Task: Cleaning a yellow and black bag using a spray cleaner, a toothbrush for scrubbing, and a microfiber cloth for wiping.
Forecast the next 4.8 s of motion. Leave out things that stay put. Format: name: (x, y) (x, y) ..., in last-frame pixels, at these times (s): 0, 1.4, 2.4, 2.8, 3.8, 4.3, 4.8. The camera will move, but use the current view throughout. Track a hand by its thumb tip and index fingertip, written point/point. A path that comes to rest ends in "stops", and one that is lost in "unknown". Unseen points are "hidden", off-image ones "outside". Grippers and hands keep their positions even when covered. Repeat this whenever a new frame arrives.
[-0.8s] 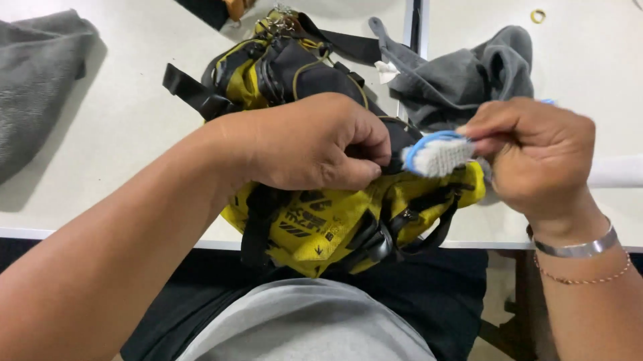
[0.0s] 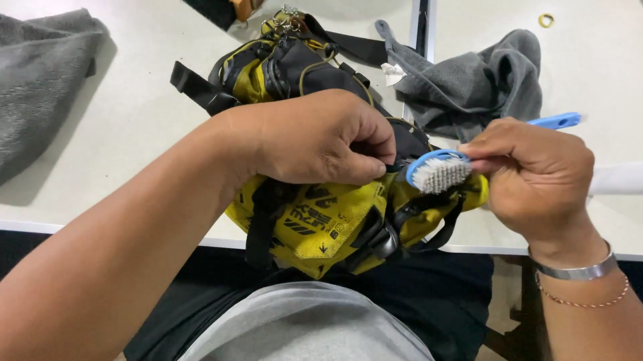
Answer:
blue scrubbing toothbrush: (474, 158) (450, 183) (465, 172) (464, 160) (468, 123) (459, 133) (475, 121)
left hand: (379, 169)/(373, 181) (385, 173)/(379, 185) (380, 171)/(379, 182) (382, 174)/(379, 186) (377, 178)/(375, 190) (380, 183)/(372, 192) (380, 177)/(371, 189)
right hand: (470, 146)/(464, 153) (452, 178)/(437, 182) (463, 165)/(452, 176) (453, 156)/(433, 169) (452, 156)/(439, 189) (445, 179)/(428, 220) (445, 160)/(430, 200)

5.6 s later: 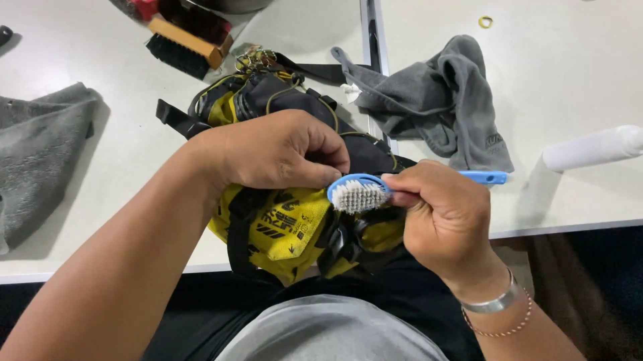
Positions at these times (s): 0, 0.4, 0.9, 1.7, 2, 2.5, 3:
blue scrubbing toothbrush: (402, 186) (440, 175) (506, 73) (511, 97) stops
gray microfiber cloth: (432, 102) (432, 102) (432, 102) (380, 138) (386, 139) (382, 145) (380, 149)
yellow and black bag: (301, 178) (299, 179) (310, 168) (292, 173) (295, 176) (295, 183) (278, 178)
left hand: (339, 181)/(337, 190) (332, 179)/(330, 190) (336, 173)/(339, 180) (325, 182)/(327, 170) (353, 198)/(357, 191) (333, 201)/(339, 205) (276, 261)/(305, 188)
right hand: (410, 183)/(394, 182) (430, 164)/(414, 162) (503, 84)/(516, 56) (366, 203)/(328, 196) (395, 206)/(364, 214) (387, 244)/(395, 255) (375, 236)/(393, 253)

